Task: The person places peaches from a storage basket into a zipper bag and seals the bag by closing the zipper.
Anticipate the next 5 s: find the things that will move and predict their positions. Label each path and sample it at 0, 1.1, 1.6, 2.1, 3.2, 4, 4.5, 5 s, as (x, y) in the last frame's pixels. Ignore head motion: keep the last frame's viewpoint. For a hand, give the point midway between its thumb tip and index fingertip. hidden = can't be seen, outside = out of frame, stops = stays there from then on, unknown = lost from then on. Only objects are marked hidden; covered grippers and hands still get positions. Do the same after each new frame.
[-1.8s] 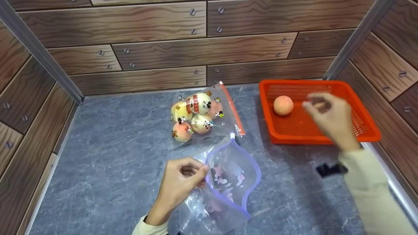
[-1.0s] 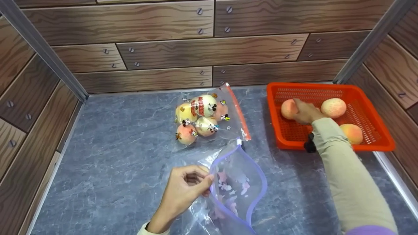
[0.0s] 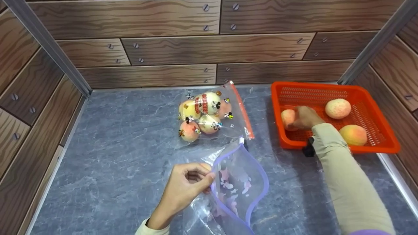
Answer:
pink and cream peach: (291, 119) (315, 101) (284, 138) (259, 163) (222, 195) (217, 195) stops
yellow peach: (353, 136) (353, 136) (353, 136) (353, 136) (353, 136) (353, 136) (353, 136) (344, 136)
right hand: (294, 121) (319, 108) (294, 145) (271, 168) (268, 171) (349, 111) (356, 121) unknown

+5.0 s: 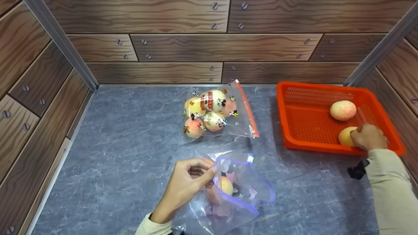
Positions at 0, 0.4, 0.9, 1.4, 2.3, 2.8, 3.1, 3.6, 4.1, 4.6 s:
pink and cream peach: (221, 189) (221, 189) (220, 189) (221, 190) (220, 190) (219, 191) (219, 191) (219, 193) (219, 193) (213, 195)
yellow peach: (349, 138) (342, 137) (337, 134) (331, 133) (334, 110) (307, 142) (287, 168) (261, 189) (253, 190) (242, 201)

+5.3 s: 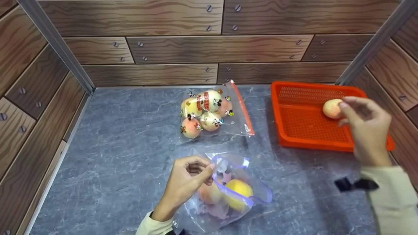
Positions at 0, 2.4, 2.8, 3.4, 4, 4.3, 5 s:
pink and cream peach: (334, 108) hidden (319, 123) (310, 124) (314, 107) (316, 101) (275, 154)

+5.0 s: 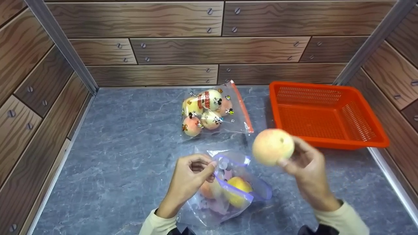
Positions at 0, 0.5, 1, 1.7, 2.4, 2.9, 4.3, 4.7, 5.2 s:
clear bag with purple zipper: (225, 189) (225, 189) (226, 189) (226, 189) (226, 189) (226, 188) (223, 187) (220, 170) (231, 161)
pink and cream peach: (210, 188) (211, 188) (212, 188) (213, 188) (211, 188) (207, 187) hidden hidden (246, 176)
yellow peach: (238, 191) (238, 193) (237, 195) (236, 197) (238, 199) (241, 194) (235, 196) (228, 175) (225, 154)
pink and cream peach: (273, 147) (254, 170) (249, 174) (245, 178) (239, 177) (223, 183) (214, 188) (201, 176) (222, 183)
left hand: (222, 167) (224, 167) (225, 167) (227, 167) (226, 166) (223, 165) (224, 162) (214, 147) (205, 153)
right hand: (284, 151) (263, 173) (256, 178) (252, 180) (256, 179) (272, 172) (241, 200) (249, 177) (256, 139)

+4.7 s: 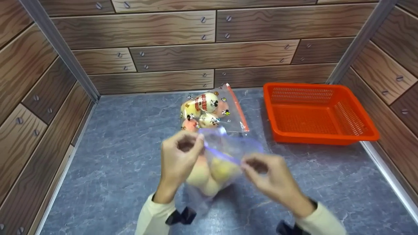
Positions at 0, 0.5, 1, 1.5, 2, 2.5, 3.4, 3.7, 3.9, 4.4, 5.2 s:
clear bag with purple zipper: (217, 164) (226, 155) (234, 155) (239, 152) (232, 157) (230, 167) (227, 170) stops
pink and cream peach: hidden (240, 168) (252, 161) (256, 161) (238, 157) (234, 164) (233, 166) hidden hidden hidden hidden
yellow peach: (224, 169) (220, 148) (222, 158) (226, 154) (216, 158) (215, 164) (216, 166) (208, 168) hidden hidden hidden
pink and cream peach: (199, 171) (218, 176) (237, 181) (240, 179) (235, 179) (232, 186) (231, 189) (228, 191) stops
pink and yellow peach: hidden hidden hidden hidden (214, 179) (211, 184) (209, 183) (207, 184) stops
left hand: (210, 143) (202, 149) (183, 152) (204, 138) (198, 151) (197, 155) (202, 156) (202, 156) (202, 157) (203, 159) (204, 160)
right hand: (244, 171) (249, 133) (259, 126) (275, 124) (292, 129) (292, 137) (229, 142) (204, 154) (203, 155) (211, 155) (211, 156)

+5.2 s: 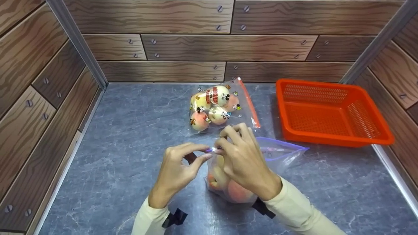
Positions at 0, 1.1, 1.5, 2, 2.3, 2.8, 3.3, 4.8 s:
clear bag with purple zipper: (238, 168) (240, 169) (240, 169) (238, 170) (236, 170) (233, 169) (229, 168) (227, 159)
yellow peach: hidden hidden hidden (226, 162) (227, 163) (225, 162) (220, 162) (223, 154)
pink and cream peach: (240, 189) (243, 190) (244, 191) (242, 188) (242, 188) (241, 188) (236, 187) (223, 181)
left hand: (217, 154) (216, 152) (217, 151) (214, 149) (210, 150) (199, 148) (191, 148) (182, 159)
right hand: (224, 151) (225, 151) (223, 151) (234, 149) (240, 150) (255, 147) (278, 145) (233, 144)

